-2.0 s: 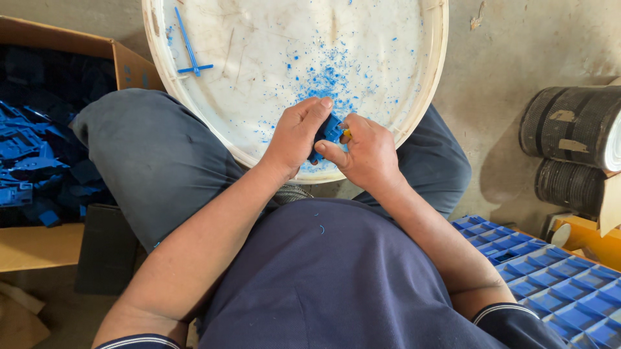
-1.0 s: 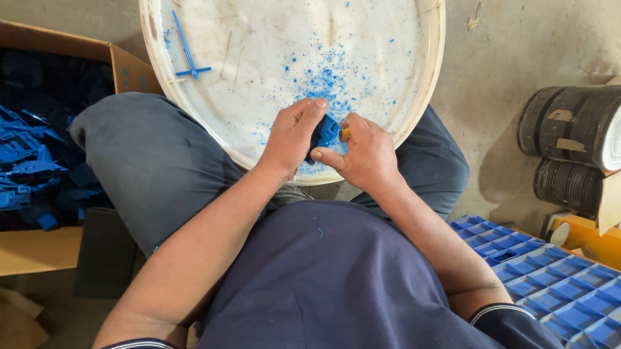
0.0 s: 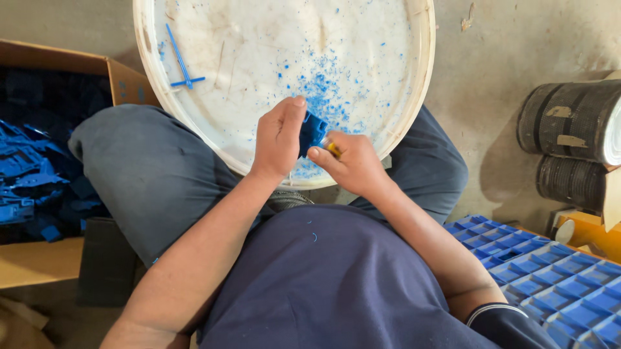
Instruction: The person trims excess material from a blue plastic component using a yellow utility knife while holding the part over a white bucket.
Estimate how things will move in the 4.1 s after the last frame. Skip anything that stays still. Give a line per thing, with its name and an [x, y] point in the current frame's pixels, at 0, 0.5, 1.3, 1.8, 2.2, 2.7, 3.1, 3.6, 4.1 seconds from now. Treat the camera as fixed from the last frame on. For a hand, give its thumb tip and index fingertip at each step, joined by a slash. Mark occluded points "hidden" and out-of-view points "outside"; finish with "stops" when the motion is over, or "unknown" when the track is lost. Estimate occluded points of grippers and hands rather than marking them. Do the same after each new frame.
yellow utility knife: [334, 149] [332, 135] [338, 137] [336, 135] [336, 139] [333, 141] [335, 137] [330, 137] [327, 137]
left hand: [299, 101]/[301, 123] [302, 102]/[301, 126] [310, 107]/[305, 120] [308, 127]/[309, 125] [307, 127]/[307, 126] [306, 128]/[308, 125] [302, 111]/[306, 111] [306, 109]/[304, 125] [309, 109]/[305, 126]
right hand: [310, 152]/[328, 156] [305, 150]/[334, 138] [311, 148]/[331, 141] [309, 143]/[337, 144] [307, 144]/[337, 147] [310, 141]/[334, 150] [307, 147]/[334, 142] [300, 178]/[326, 135] [298, 175]/[327, 136]

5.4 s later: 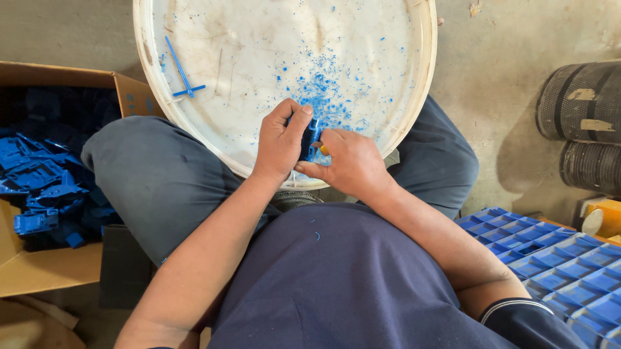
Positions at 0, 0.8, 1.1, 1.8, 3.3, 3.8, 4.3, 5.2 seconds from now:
blue plastic component: [310, 139] [310, 138] [312, 138] [310, 137] [304, 131] [314, 125] [315, 120] [315, 135]
yellow utility knife: [324, 149] [327, 140] [328, 143] [327, 142] [333, 151] [337, 141] [337, 145] [345, 121]
left hand: [308, 109]/[303, 127] [308, 107]/[303, 126] [309, 107]/[303, 127] [306, 107]/[302, 126] [289, 100]/[292, 117] [294, 109]/[300, 111] [292, 96]/[299, 103] [308, 99]/[309, 113]
right hand: [298, 171]/[323, 147] [300, 169]/[328, 137] [300, 169]/[327, 140] [300, 168]/[326, 141] [306, 161]/[334, 156] [317, 146]/[336, 146] [323, 147]/[338, 153] [330, 116]/[336, 117]

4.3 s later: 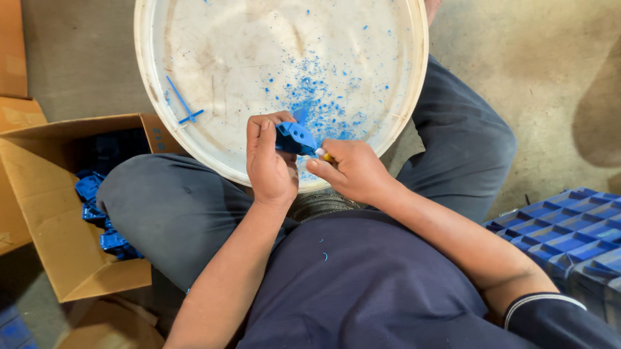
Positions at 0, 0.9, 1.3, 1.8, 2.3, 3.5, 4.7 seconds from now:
blue plastic component: [294, 139] [296, 153] [290, 143] [292, 148] [294, 149] [293, 149] [298, 148]
yellow utility knife: [327, 157] [322, 135] [323, 158] [332, 145] [324, 151] [316, 151] [317, 157]
left hand: [266, 122]/[275, 126] [281, 122]/[288, 133] [273, 116]/[280, 131] [288, 121]/[287, 131] [273, 114]/[280, 132] [274, 114]/[281, 134] [285, 116]/[284, 138]
right hand: [311, 162]/[331, 164] [307, 133]/[315, 132] [309, 164]/[317, 154] [312, 156]/[320, 152] [302, 172]/[315, 150] [297, 171]/[315, 151] [299, 171]/[316, 157]

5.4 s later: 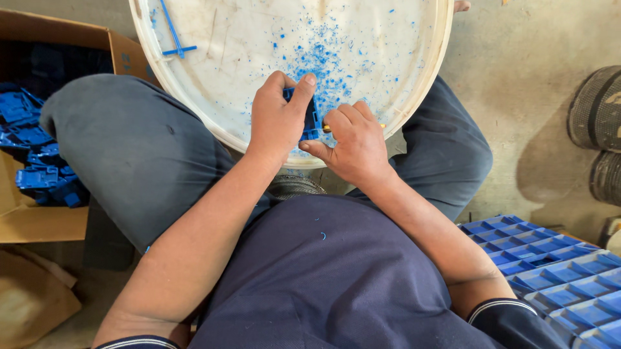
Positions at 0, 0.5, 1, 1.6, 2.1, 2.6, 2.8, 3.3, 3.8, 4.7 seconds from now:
blue plastic component: [309, 115] [307, 116] [310, 118] [327, 106] [309, 83] [263, 61] [274, 65] [285, 72] [281, 67] [280, 64]
yellow utility knife: [330, 128] [330, 134] [328, 136] [347, 115] [351, 151] [329, 128] [307, 110] [302, 110] [306, 103] [309, 94]
left hand: [312, 79]/[297, 102] [311, 77]/[302, 100] [311, 78]/[303, 99] [326, 90]/[317, 84] [293, 60]/[293, 68] [251, 21]/[247, 29] [264, 32]/[257, 38] [272, 38]/[263, 49] [264, 33]/[259, 46] [263, 31]/[258, 45]
right hand: [302, 150]/[330, 129] [301, 148]/[333, 137] [297, 149]/[332, 139] [328, 116]/[341, 118] [351, 117]/[337, 107] [339, 140]/[320, 106] [321, 128]/[303, 95] [310, 125]/[292, 96] [316, 125]/[304, 84] [318, 118]/[311, 76]

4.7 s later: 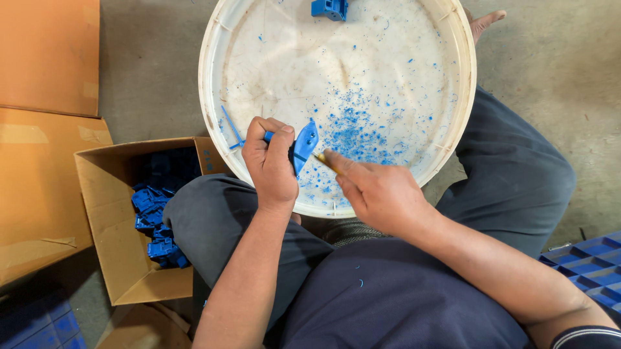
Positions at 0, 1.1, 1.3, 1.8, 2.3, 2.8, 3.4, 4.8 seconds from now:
yellow utility knife: [328, 164] [327, 172] [334, 164] [337, 169] [340, 170] [337, 181] [340, 162] [341, 177]
left hand: [287, 130]/[285, 140] [287, 130]/[287, 140] [287, 131]/[286, 141] [292, 134]/[288, 143] [297, 137]/[292, 143] [300, 133]/[299, 133] [289, 118]/[285, 130] [292, 133]/[289, 142]
right hand: [340, 180]/[327, 150] [335, 185]/[320, 164] [344, 178]/[333, 151] [346, 182]/[333, 156] [349, 183]/[335, 159] [346, 196]/[330, 167] [345, 176]/[332, 148] [344, 187]/[329, 162]

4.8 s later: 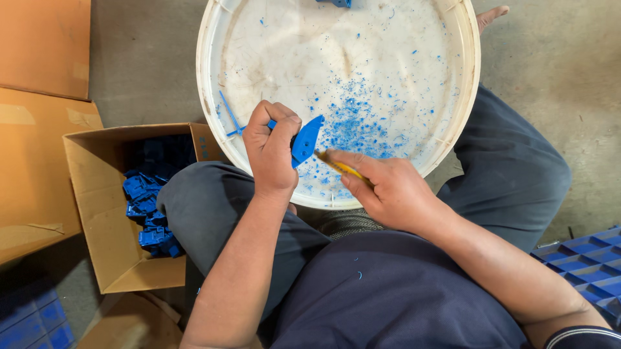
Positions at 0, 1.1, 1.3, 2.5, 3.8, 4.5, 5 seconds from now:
yellow utility knife: [343, 168] [320, 167] [320, 164] [320, 164] [317, 156] [328, 161] [334, 159]
right hand: [345, 179]/[330, 152] [346, 187]/[322, 164] [344, 183]/[323, 161] [345, 185]/[323, 160] [345, 177]/[321, 155] [343, 178]/[327, 154] [348, 173]/[333, 150]

